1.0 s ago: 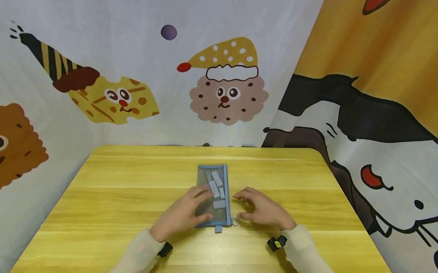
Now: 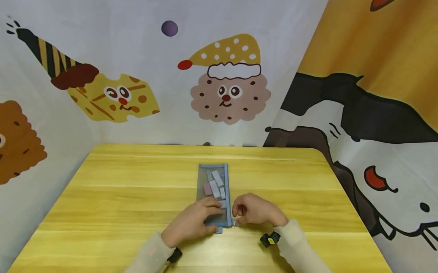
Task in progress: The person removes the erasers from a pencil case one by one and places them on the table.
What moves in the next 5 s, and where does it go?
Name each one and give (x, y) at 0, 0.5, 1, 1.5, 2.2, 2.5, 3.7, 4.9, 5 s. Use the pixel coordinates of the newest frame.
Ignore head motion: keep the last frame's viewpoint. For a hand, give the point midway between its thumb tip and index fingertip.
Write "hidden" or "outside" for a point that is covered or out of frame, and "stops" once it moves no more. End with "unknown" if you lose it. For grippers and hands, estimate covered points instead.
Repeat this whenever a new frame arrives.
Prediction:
right hand: (237, 221) (237, 221) (237, 220) (237, 217) (236, 211) (237, 210) (236, 203) (236, 198) (236, 197)

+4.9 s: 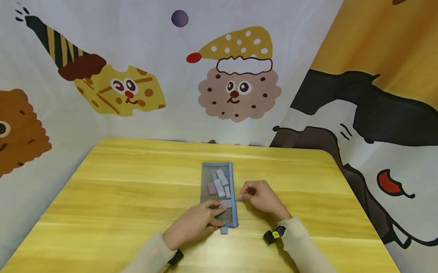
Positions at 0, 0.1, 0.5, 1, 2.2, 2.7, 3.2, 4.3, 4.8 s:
right hand: (242, 198) (241, 197) (242, 196) (240, 193) (240, 179) (240, 173) (239, 170) (239, 160) (240, 162)

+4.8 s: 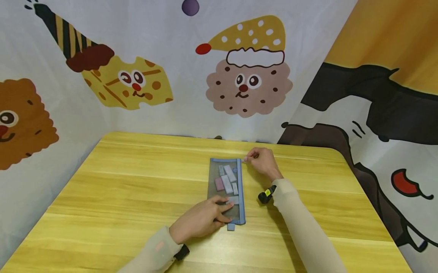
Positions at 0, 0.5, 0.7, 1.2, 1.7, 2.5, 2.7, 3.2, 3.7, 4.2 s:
blue mesh pencil case: (227, 190) (227, 191) (227, 190) (228, 191) (231, 187) stops
left hand: (229, 224) (232, 225) (232, 226) (234, 221) (240, 201) (242, 191) (241, 191) (241, 191) (240, 189) (236, 194)
right hand: (247, 159) (252, 163) (256, 165) (259, 175) (259, 180) (251, 189) (248, 189) (246, 187) stops

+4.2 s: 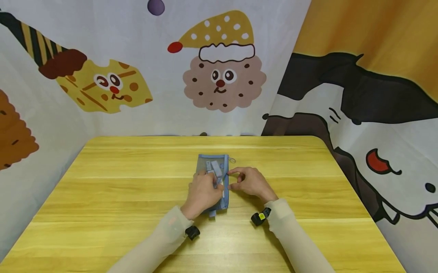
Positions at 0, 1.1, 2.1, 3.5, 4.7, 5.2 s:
blue mesh pencil case: (217, 179) (210, 184) (211, 185) (207, 186) stops
left hand: (219, 187) (204, 174) (211, 169) (197, 171) (197, 164) (197, 165)

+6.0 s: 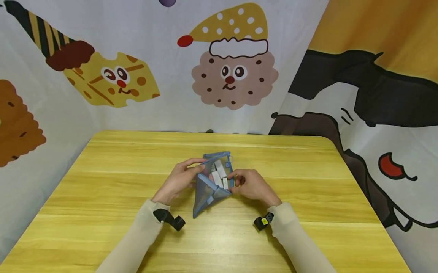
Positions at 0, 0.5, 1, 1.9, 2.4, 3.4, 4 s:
small white eraser: (226, 184) (227, 183) (233, 173) (261, 158) (274, 162) (279, 166) (279, 165)
right hand: (229, 186) (230, 187) (236, 176) (265, 160) (278, 163) (283, 168) (277, 161)

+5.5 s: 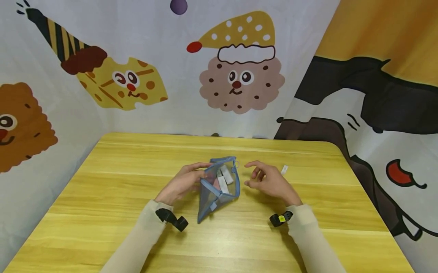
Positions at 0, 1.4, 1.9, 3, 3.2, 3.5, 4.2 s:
long white eraser: (227, 174) (227, 174) (232, 181) (235, 178) (238, 180) (240, 180) (255, 168)
left hand: (209, 170) (217, 177) stops
right hand: (246, 176) (235, 187) (236, 187) (241, 184) (244, 183) (247, 181) (264, 170)

